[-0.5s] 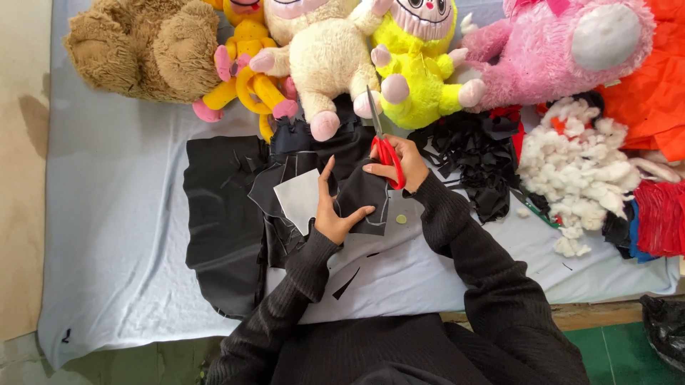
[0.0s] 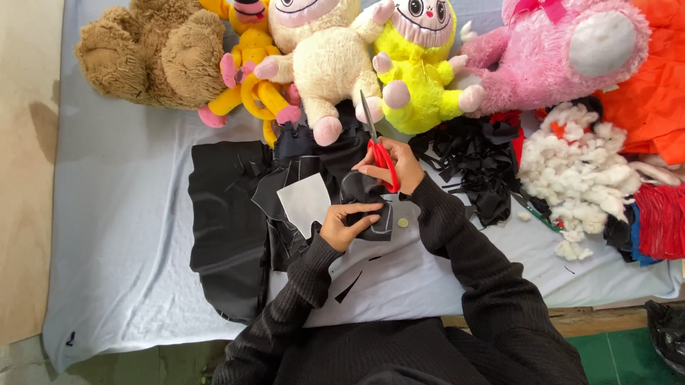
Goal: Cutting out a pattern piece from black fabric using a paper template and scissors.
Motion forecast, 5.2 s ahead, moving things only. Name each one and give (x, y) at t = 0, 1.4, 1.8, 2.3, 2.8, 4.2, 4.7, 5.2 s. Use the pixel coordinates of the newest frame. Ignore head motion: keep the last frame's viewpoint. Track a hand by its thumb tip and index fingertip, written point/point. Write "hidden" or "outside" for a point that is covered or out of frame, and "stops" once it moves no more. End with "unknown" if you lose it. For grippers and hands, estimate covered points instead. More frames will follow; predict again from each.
red-handled scissors: (377, 148) (384, 238) (383, 238) (385, 237) (388, 236) (389, 234) (388, 234) (389, 229)
black fabric piece with chalk outline: (365, 203) (336, 190) (338, 190) (340, 187) (339, 185) (341, 191) (342, 191) (350, 193)
left hand: (378, 220)/(380, 207) (350, 204)/(331, 176) (349, 203)/(332, 176) (358, 218)/(334, 175) (351, 204)/(337, 173) (359, 201)/(342, 177) (362, 200)/(344, 176) (368, 210)/(350, 181)
right hand: (361, 171)/(368, 162) (378, 248)/(376, 251) (377, 245)/(378, 253) (380, 242)/(380, 252) (385, 243)/(382, 253) (382, 241)/(388, 250) (386, 255)/(379, 246) (388, 242)/(381, 245)

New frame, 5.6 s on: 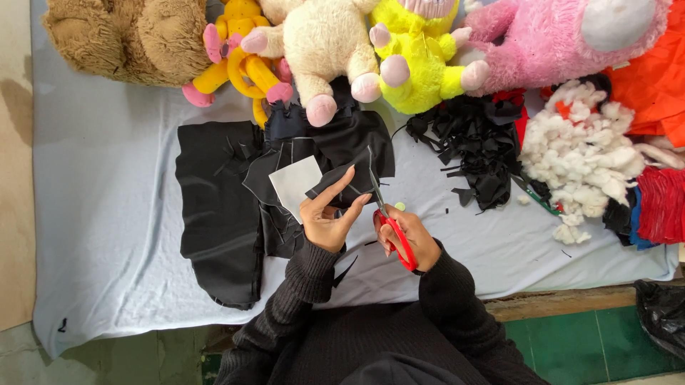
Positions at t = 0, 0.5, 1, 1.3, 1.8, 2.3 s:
right hand: (382, 223)/(381, 234) (381, 223)/(382, 235) (381, 222)/(383, 235) (379, 222)/(384, 236) (385, 232)/(370, 225) (382, 215)/(369, 229)

